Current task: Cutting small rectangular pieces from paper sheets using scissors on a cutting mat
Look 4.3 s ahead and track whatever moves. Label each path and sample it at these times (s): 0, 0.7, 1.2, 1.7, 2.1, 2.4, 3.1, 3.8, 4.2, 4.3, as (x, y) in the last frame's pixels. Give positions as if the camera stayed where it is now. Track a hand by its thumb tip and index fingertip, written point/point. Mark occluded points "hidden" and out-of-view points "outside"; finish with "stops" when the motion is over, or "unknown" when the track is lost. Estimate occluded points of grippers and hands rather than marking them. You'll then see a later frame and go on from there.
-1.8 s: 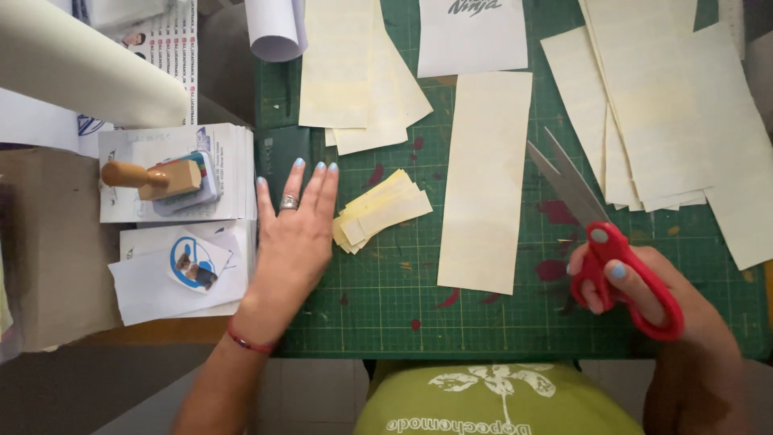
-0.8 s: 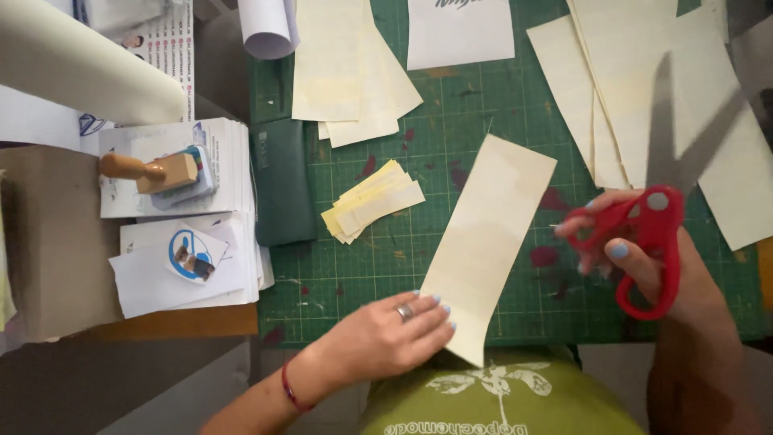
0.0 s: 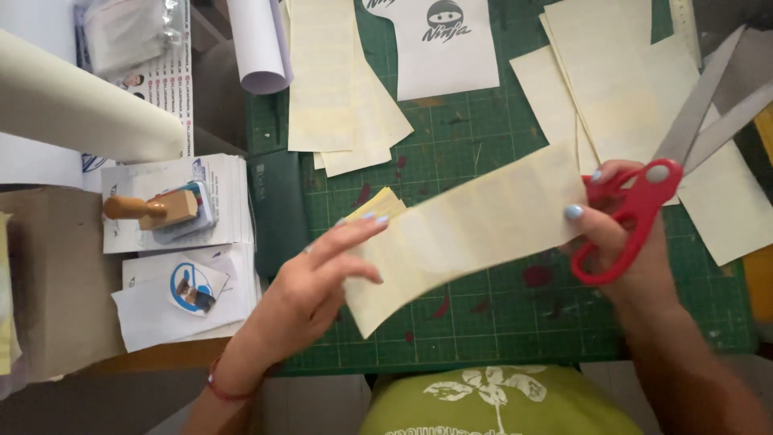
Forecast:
red-handled scissors: (657, 176) (636, 199) (552, 261) (530, 234) (530, 235) (530, 235) (536, 233) (545, 237) (538, 234) (538, 234)
long cream sticker sheet: (461, 232) (455, 229) (419, 222) (417, 225) (423, 228) (424, 227) (426, 231) (432, 236) (437, 251) (437, 252)
left hand: (333, 269)/(372, 283) (460, 192)/(467, 200) (416, 179)/(418, 192) (413, 183)/(427, 187) (417, 186)/(432, 190) (417, 188)/(433, 190) (420, 191)/(437, 188) (428, 188)/(434, 206) (441, 202)/(441, 225) (441, 202)/(439, 224)
right hand: (575, 211)/(598, 180) (557, 228)/(575, 198) (549, 311)/(539, 288) (533, 278)/(515, 255) (534, 279)/(514, 257) (534, 280)/(512, 256) (538, 279)/(536, 269) (542, 282)/(551, 279) (537, 277)/(537, 272) (538, 275)/(537, 272)

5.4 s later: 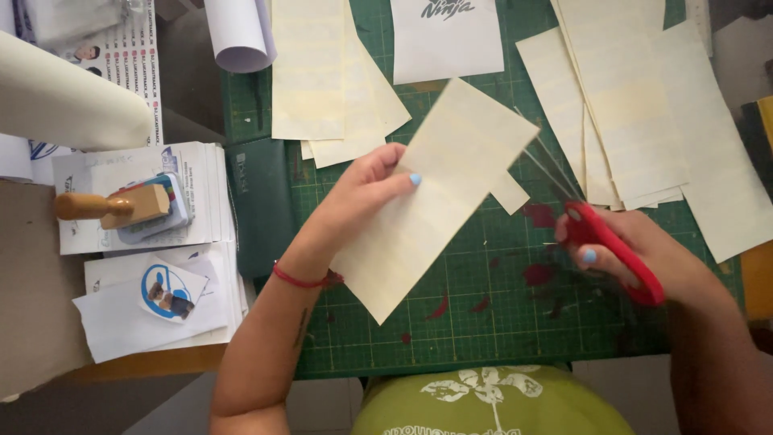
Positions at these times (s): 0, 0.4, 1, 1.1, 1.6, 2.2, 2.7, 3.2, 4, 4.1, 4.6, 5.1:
red-handled scissors: (580, 215) (565, 228) (556, 214) (556, 214) (559, 214) (560, 220) (555, 216) (567, 201) (582, 220) (584, 224) (558, 212) (556, 206)
long cream sticker sheet: (431, 201) (436, 209) (438, 215) (439, 216) (440, 217) (447, 234) (447, 240) (457, 225) (437, 194) (433, 193) (443, 208) (444, 208)
left hand: (415, 180)/(426, 167) (420, 189)/(431, 183) (425, 194)/(432, 193) (425, 194)/(434, 193) (429, 195)/(435, 195) (442, 195)/(433, 214) (442, 199)/(438, 217) (441, 210)/(439, 209) (421, 182)/(430, 174) (419, 181)/(426, 175) (428, 193)/(434, 193) (429, 193)/(434, 195)
right hand: (578, 254)/(560, 253) (561, 278)/(552, 256) (553, 266)/(551, 249) (553, 265)/(553, 250) (557, 262)/(561, 258) (556, 267)/(558, 260) (555, 263)/(552, 255) (569, 243)/(560, 231) (581, 262)/(558, 252) (589, 274)/(557, 250) (559, 266)/(565, 248) (558, 258)/(559, 240)

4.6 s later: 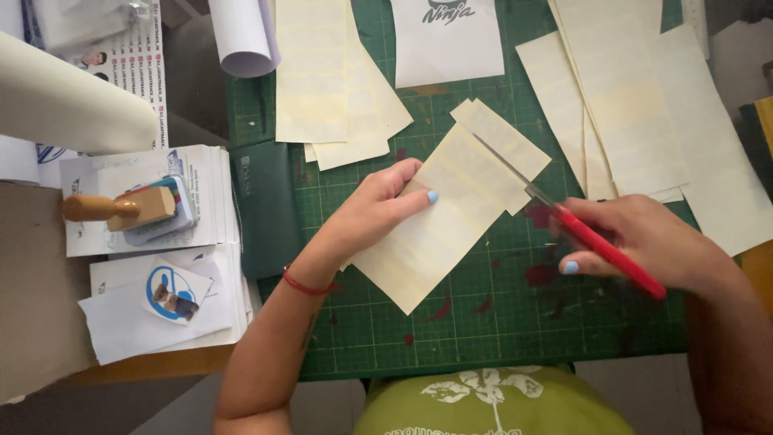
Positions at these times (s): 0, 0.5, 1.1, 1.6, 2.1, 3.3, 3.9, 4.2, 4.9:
red-handled scissors: (559, 213) (557, 206) (561, 208) (564, 218) (551, 214) (571, 197) (573, 237) (541, 231) (532, 222)
long cream sticker sheet: (446, 208) (447, 208) (447, 210) (452, 222) (455, 237) (434, 238) (433, 206) (437, 209) (439, 213)
left hand: (431, 194)/(436, 194) (432, 193)/(436, 195) (433, 195)/(434, 198) (437, 183)/(445, 199) (448, 191)/(436, 217) (432, 183)/(441, 202) (424, 162)/(432, 177) (429, 165)/(432, 183) (430, 166)/(433, 187)
right hand: (560, 266)/(567, 249) (560, 258)/(560, 241) (563, 255)/(560, 243) (565, 269)/(568, 262) (553, 259)/(551, 256) (574, 231)/(560, 242) (574, 292)/(560, 262) (546, 287)/(549, 264) (535, 275)/(538, 258)

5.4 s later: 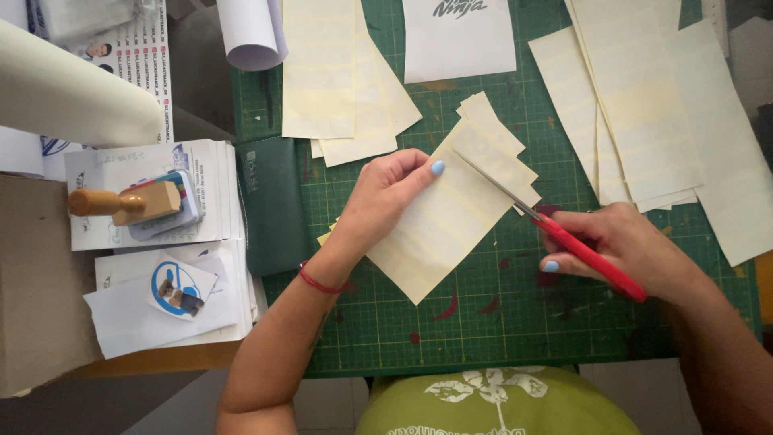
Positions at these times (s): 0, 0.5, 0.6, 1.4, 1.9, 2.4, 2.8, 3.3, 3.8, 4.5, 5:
red-handled scissors: (542, 221) (541, 224) (538, 223) (571, 200) (592, 223) (560, 221) (557, 215) (556, 213) (560, 212) (554, 218) (554, 213)
long cream sticker sheet: (448, 213) (447, 229) (449, 237) (479, 214) (462, 168) (469, 192) (471, 194) (470, 194) (472, 195) (477, 219) (474, 213)
left hand: (439, 166)/(443, 184) (446, 179)/(448, 194) (454, 181)/(456, 198) (456, 204)/(453, 212) (427, 164)/(439, 157) (443, 184)/(446, 188) (445, 186)/(446, 192) (445, 186)/(445, 192) (446, 186)/(446, 193) (457, 188)/(452, 211) (456, 185)/(457, 203)
right hand: (544, 268)/(556, 263) (543, 271)/(554, 263) (541, 266)/(545, 261) (570, 243)/(564, 233) (597, 263)/(563, 255) (556, 274)/(562, 252) (554, 267)/(565, 248) (558, 264)/(557, 246) (558, 257)/(563, 250) (553, 266)/(557, 259) (553, 259)/(556, 258)

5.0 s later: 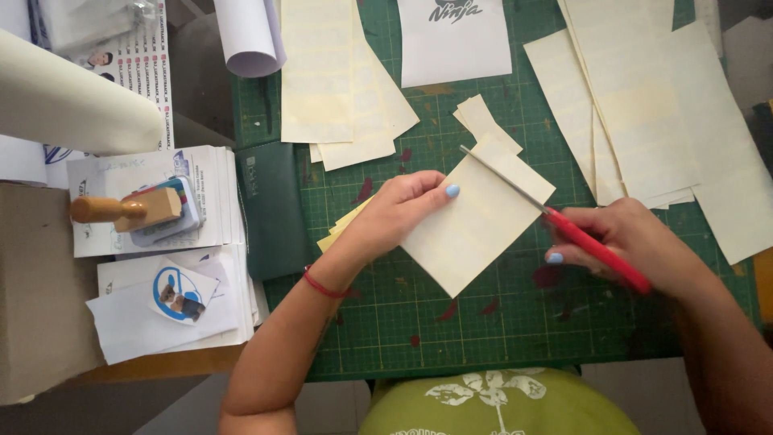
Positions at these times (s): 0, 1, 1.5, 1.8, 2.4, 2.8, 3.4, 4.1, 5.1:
red-handled scissors: (552, 215) (581, 237) (551, 227) (551, 222) (552, 218) (554, 220) (545, 223) (547, 204) (551, 228)
long cream sticker sheet: (472, 216) (466, 177) (474, 193) (473, 192) (475, 194) (476, 194) (480, 216) (490, 230) (474, 185)
left hand: (454, 189)/(455, 206) (437, 173)/(439, 181) (449, 188)/(443, 198) (448, 187)/(447, 196) (448, 187)/(449, 196) (449, 189)/(450, 196) (456, 187)/(443, 214) (461, 214)/(461, 226) (442, 175)/(435, 196)
right hand: (552, 261)/(555, 259) (581, 292)/(565, 266) (549, 279)/(550, 251) (552, 271)/(561, 253) (553, 266)/(557, 254) (555, 268)/(562, 256) (545, 269)/(554, 265) (553, 243)/(541, 231) (548, 279)/(558, 256)

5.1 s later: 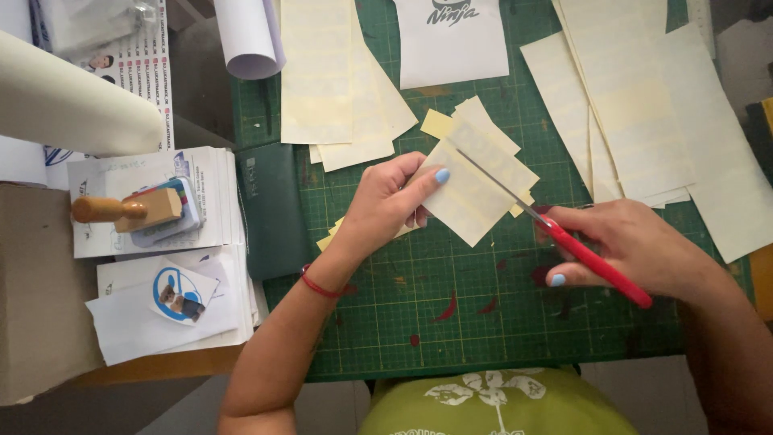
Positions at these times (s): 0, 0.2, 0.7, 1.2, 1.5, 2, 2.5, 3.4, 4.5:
long cream sticker sheet: (473, 184) (472, 184) (473, 184) (475, 186) (475, 187) (476, 188) (476, 192) (486, 208) (463, 164)
left hand: (442, 174)/(435, 195) (443, 174)/(436, 196) (444, 175)/(438, 195) (445, 175)/(437, 197) (446, 175)/(436, 198) (441, 171)/(453, 183) (442, 174)/(450, 193) (455, 187)/(454, 209) (432, 165)/(426, 185)
right hand: (547, 277)/(556, 255) (546, 276)/(548, 247) (547, 275)/(545, 248) (551, 271)/(553, 254) (553, 269)/(554, 256) (554, 272)/(564, 262) (551, 275)/(561, 264) (535, 268)/(534, 256) (572, 265)/(551, 263)

